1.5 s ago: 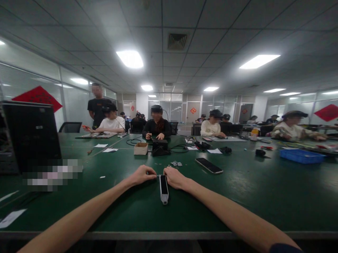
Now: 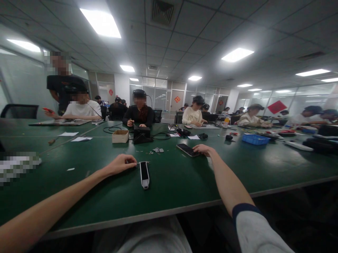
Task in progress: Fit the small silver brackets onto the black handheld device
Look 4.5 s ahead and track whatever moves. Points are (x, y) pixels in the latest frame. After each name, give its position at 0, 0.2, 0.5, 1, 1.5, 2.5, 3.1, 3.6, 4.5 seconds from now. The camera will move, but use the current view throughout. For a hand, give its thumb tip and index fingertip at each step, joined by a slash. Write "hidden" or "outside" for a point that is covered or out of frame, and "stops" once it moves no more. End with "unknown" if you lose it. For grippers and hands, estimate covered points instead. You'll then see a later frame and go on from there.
right hand: (193, 152)/(192, 151) (193, 151)/(192, 151) (194, 151)/(192, 151) (172, 147)/(171, 147) (148, 164)/(146, 165) stops

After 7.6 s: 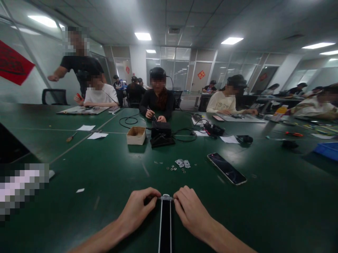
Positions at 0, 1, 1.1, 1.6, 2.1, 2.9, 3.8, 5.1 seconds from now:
black handheld device with silver frame: (166, 225) (162, 219) (162, 227) (160, 236) (161, 225) (158, 242) (171, 219) (171, 219)
right hand: (176, 200)/(174, 204) (173, 203)/(171, 204) (173, 204)/(171, 205) (173, 210)/(171, 208) (174, 212)/(168, 212) (184, 194)/(183, 195) (189, 175)/(189, 168) (195, 183)/(195, 184)

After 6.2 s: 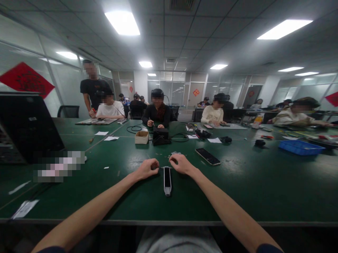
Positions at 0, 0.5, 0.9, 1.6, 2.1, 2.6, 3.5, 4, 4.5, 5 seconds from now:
left hand: (158, 170)/(159, 168) (159, 170)/(160, 169) (160, 170)/(160, 169) (162, 169)/(162, 169) (161, 168)/(162, 168) (161, 168)/(162, 168) (161, 168)/(162, 166) (162, 163)/(161, 163) (159, 164)/(159, 165) (158, 166)/(158, 168)
right hand: (171, 163)/(170, 163) (173, 170)/(172, 171) (171, 169)/(172, 171) (172, 161)/(174, 164) (172, 157)/(172, 157) (172, 156)/(171, 155) (171, 157)/(171, 158) (163, 162)/(162, 163) (165, 163)/(163, 163) (193, 150)/(197, 147)

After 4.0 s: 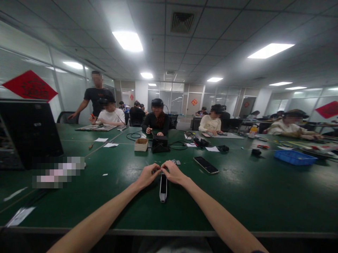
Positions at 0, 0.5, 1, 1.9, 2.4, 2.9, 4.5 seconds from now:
right hand: (162, 169)/(162, 170) (164, 171)/(162, 170) (192, 158)/(196, 155) (198, 163)/(207, 161) (176, 175)/(175, 177) (171, 178)/(171, 178) (172, 175)/(171, 176)

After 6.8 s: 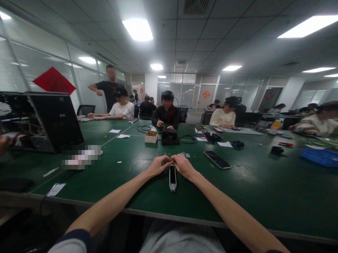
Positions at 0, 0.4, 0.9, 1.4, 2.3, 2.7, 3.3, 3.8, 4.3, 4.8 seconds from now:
right hand: (174, 162)/(171, 162) (175, 161)/(172, 162) (177, 162)/(175, 162) (179, 167)/(179, 168) (178, 167)/(178, 168) (190, 158)/(188, 157) (187, 159)/(186, 158) (177, 156)/(176, 156) (177, 156)/(179, 156) (177, 159)/(177, 161)

